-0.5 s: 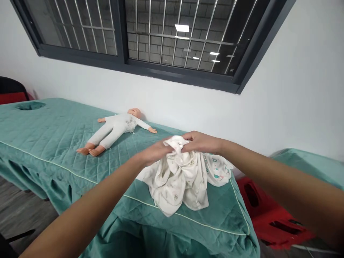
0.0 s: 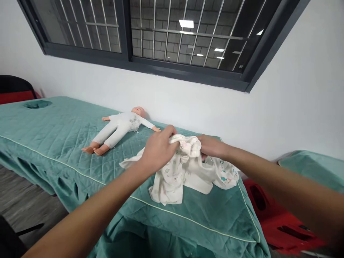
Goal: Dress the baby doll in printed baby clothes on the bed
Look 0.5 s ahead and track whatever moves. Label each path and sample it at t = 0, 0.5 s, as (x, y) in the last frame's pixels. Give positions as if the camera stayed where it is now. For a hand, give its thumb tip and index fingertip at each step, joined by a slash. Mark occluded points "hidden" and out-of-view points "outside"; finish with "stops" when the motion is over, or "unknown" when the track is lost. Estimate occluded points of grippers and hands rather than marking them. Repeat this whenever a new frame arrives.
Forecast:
white garment with grey and pink print: (177, 166) (170, 153)
left hand: (175, 140)/(175, 138) (163, 151)/(159, 139)

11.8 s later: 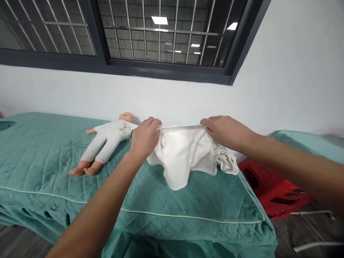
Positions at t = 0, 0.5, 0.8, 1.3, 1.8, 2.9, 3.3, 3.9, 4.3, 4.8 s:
white baby shirt with teal print: (182, 150) (176, 150) (176, 172) (171, 182) (171, 174) (174, 155) stops
white baby pants with teal print: (228, 162) (228, 162) (228, 162) (228, 162) (228, 162) (228, 162) (228, 162) (228, 162) (228, 162) (235, 160)
left hand: (154, 129)/(159, 127) (130, 134)/(136, 125) (133, 146)/(137, 145) (160, 163)/(158, 161) (164, 155)/(158, 144) (166, 141)/(161, 137) (173, 143)/(172, 141) (170, 140)/(166, 134) (169, 142)/(167, 138) (188, 148)/(188, 145)
right hand: (208, 129)/(205, 131) (218, 137)/(212, 137) (212, 147)/(206, 150) (183, 165)/(182, 162) (184, 161)/(182, 148) (179, 144)/(183, 139) (179, 144)/(177, 143) (177, 142)/(182, 136) (181, 141)/(179, 135) (216, 152)/(214, 153)

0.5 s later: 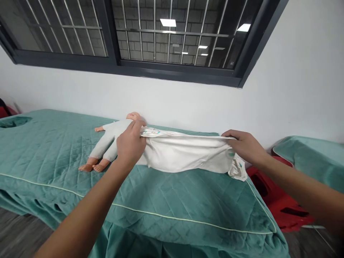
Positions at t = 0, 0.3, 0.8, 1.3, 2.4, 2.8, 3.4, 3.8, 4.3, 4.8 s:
white baby shirt with teal print: (184, 153) (183, 175) (177, 185) (177, 176) (179, 157) (180, 158) (179, 157) (179, 158) (179, 157) (177, 157)
white baby pants with teal print: (238, 169) (238, 169) (238, 169) (238, 169) (238, 169) (238, 169) (238, 169) (238, 169) (245, 166) (245, 167)
left hand: (139, 134)/(145, 126) (140, 146)/(144, 145) (166, 165)/(163, 162) (170, 157)/(164, 145) (171, 142)/(166, 138) (179, 145)/(178, 142) (175, 142)/(172, 136) (175, 143)/(172, 139) (195, 151)/(194, 147) (194, 149)/(196, 145)
right hand: (229, 141)/(221, 141) (221, 151)/(214, 153) (188, 168)/(188, 165) (190, 163)/(188, 151) (185, 146)/(189, 141) (185, 146)/(183, 145) (183, 143)/(188, 138) (188, 143)/(185, 136) (223, 157)/(221, 157) (203, 154)/(207, 157)

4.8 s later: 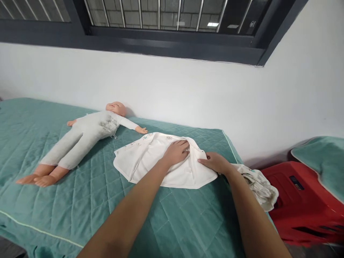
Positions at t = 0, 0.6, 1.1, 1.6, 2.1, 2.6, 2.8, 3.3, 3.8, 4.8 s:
white baby shirt with teal print: (164, 161) (157, 158) (159, 158) stops
left hand: (187, 151)/(190, 145) (180, 148)/(181, 142) (180, 147)/(181, 141) (182, 150)/(184, 150) (183, 148)/(185, 147) (183, 150)/(186, 145) (186, 148)/(187, 148) (191, 154)/(192, 142) (192, 152)/(193, 144) (188, 147)/(192, 145)
right hand: (199, 160)/(204, 162) (183, 171)/(178, 161) (217, 143)/(213, 142) (215, 151)/(218, 149) (221, 151)/(221, 145) (212, 150)/(210, 142) (199, 153)/(200, 148) (212, 152)/(210, 157) (201, 153)/(200, 148) (189, 148)/(189, 139)

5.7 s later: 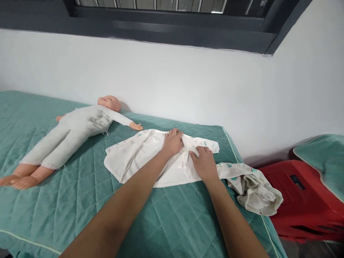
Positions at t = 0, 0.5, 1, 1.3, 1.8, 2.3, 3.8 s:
white baby shirt with teal print: (159, 156) (160, 158) (161, 158) (161, 158) (159, 158) (164, 158) (168, 156)
left hand: (180, 139)/(183, 134) (180, 140)/(181, 141) (188, 150)/(188, 151) (188, 148)/(187, 148) (172, 151)/(176, 145) (112, 151)/(109, 149) (127, 166)/(130, 165)
right hand: (193, 151)/(195, 149) (207, 159)/(211, 163) (215, 148)/(218, 145) (220, 148)/(220, 144) (203, 151)/(200, 145) (140, 133)/(150, 131) (155, 135)/(157, 130)

